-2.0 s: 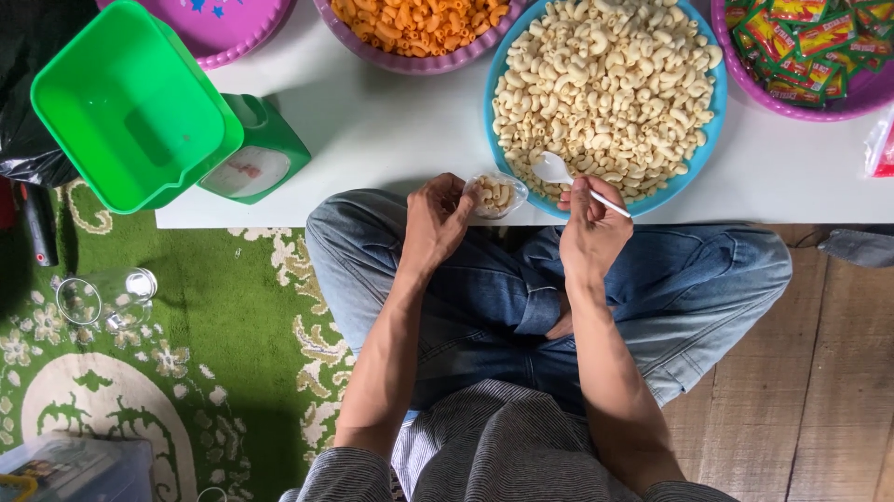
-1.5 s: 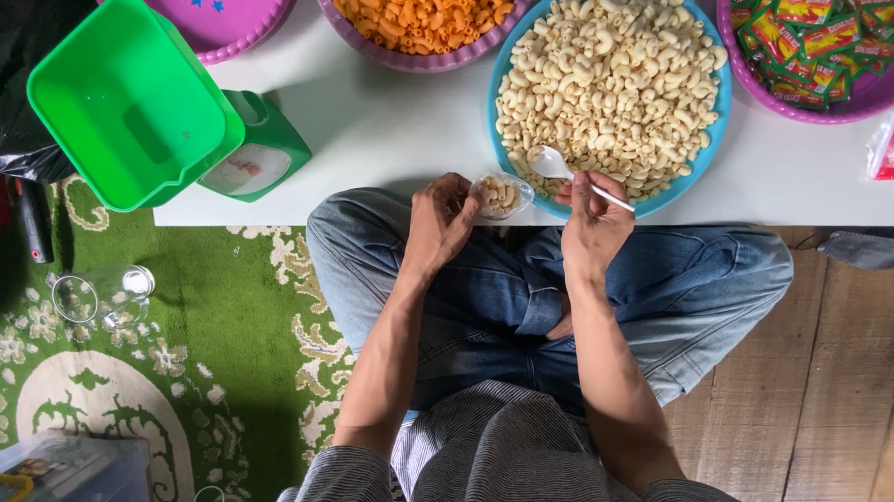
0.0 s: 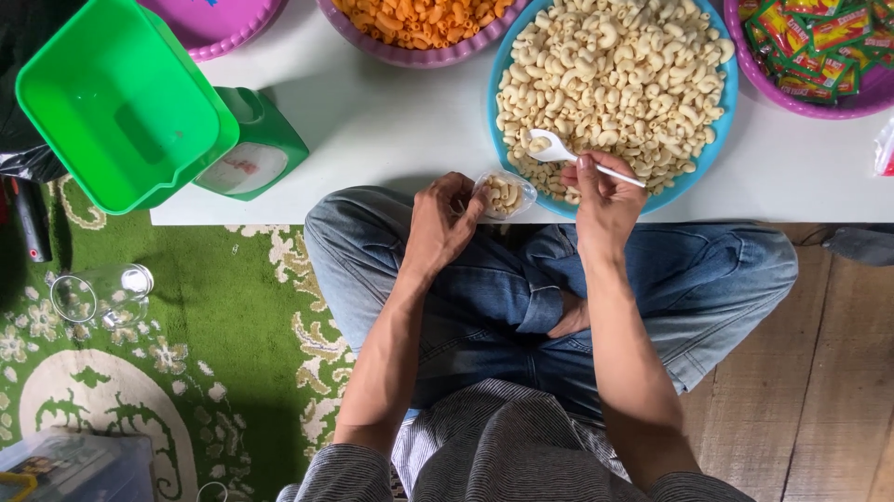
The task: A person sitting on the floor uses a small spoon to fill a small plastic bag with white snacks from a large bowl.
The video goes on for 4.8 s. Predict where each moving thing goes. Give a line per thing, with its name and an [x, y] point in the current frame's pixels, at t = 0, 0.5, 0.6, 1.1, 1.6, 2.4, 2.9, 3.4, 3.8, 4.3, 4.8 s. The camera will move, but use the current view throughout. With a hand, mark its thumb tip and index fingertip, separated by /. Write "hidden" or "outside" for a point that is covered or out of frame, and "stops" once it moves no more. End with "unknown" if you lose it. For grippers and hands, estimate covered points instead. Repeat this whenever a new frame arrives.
small white plastic spoon: [580, 159] [589, 169] [591, 185] [547, 215] [548, 226] [645, 210] [646, 200] [640, 194] stops
left hand: [488, 190]/[476, 201] [486, 180]/[480, 202] [484, 179]/[478, 204] [476, 175]/[474, 204] [478, 175]/[475, 202] [495, 181]/[486, 209] [496, 177]/[492, 206] [501, 177]/[494, 207] stops
right hand: [584, 159]/[581, 154] [596, 169]/[596, 163] [596, 183]/[596, 176] [545, 216]/[550, 210] [546, 230]/[549, 224] [651, 207]/[650, 204] [647, 196]/[649, 197] stops

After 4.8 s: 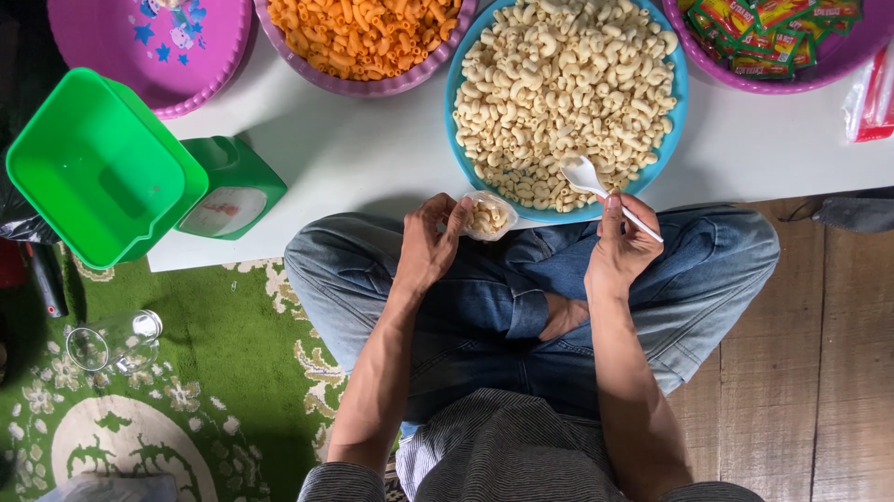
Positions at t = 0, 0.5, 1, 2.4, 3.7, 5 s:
small white plastic spoon: [609, 197] [563, 235] [511, 250] [532, 204] [545, 202] [552, 197]
small clear plastic bag of snacks: [487, 218] [483, 217] [480, 217] [459, 209] [464, 209] [471, 210]
left hand: [467, 198]/[467, 224] [464, 199]/[464, 223] [460, 200]/[462, 223] [432, 189]/[440, 216] [435, 190]/[443, 214] [443, 193]/[449, 216]
right hand: [613, 198]/[615, 195] [566, 240]/[569, 236] [505, 256]/[502, 252] [534, 199]/[534, 201] [544, 196]/[542, 199] [555, 199]/[556, 193]

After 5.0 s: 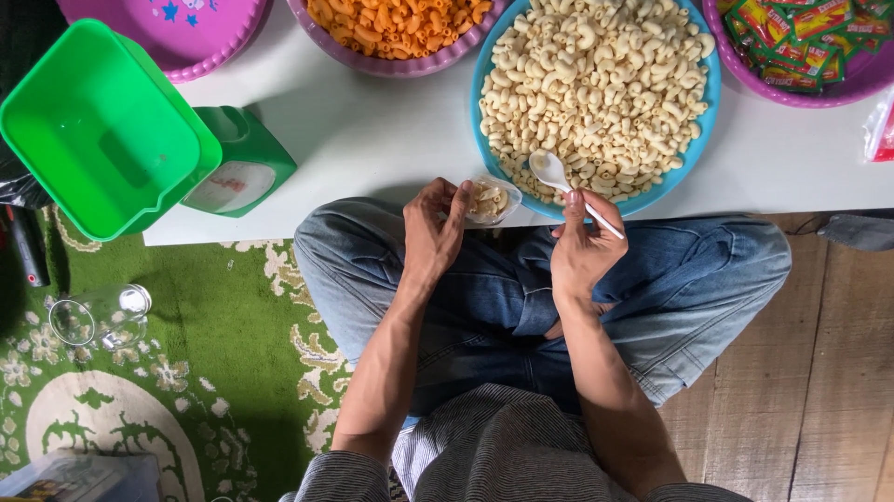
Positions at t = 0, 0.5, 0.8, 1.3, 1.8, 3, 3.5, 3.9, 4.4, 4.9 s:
small white plastic spoon: [574, 192] [581, 203] [553, 232] [522, 229] [515, 239] [590, 201] [582, 201] [581, 199] [575, 187] [572, 183]
right hand: [577, 194]/[578, 188] [586, 210]/[588, 202] [553, 234]/[556, 230] [511, 231]/[511, 228] [510, 241]/[506, 238] [586, 197]/[589, 199] [578, 196]/[580, 196] [579, 193]/[580, 190] [571, 185]/[571, 180] [571, 180]/[570, 177]

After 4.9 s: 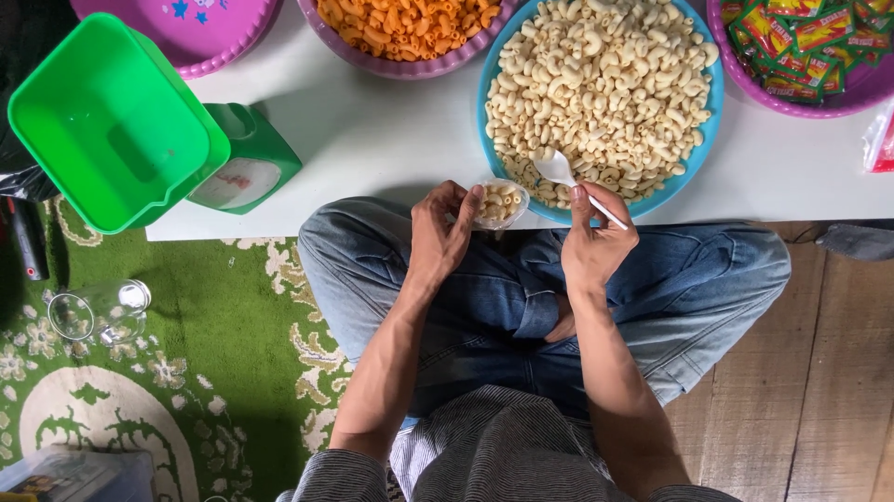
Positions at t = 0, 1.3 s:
small white plastic spoon: [577, 187] [560, 175]

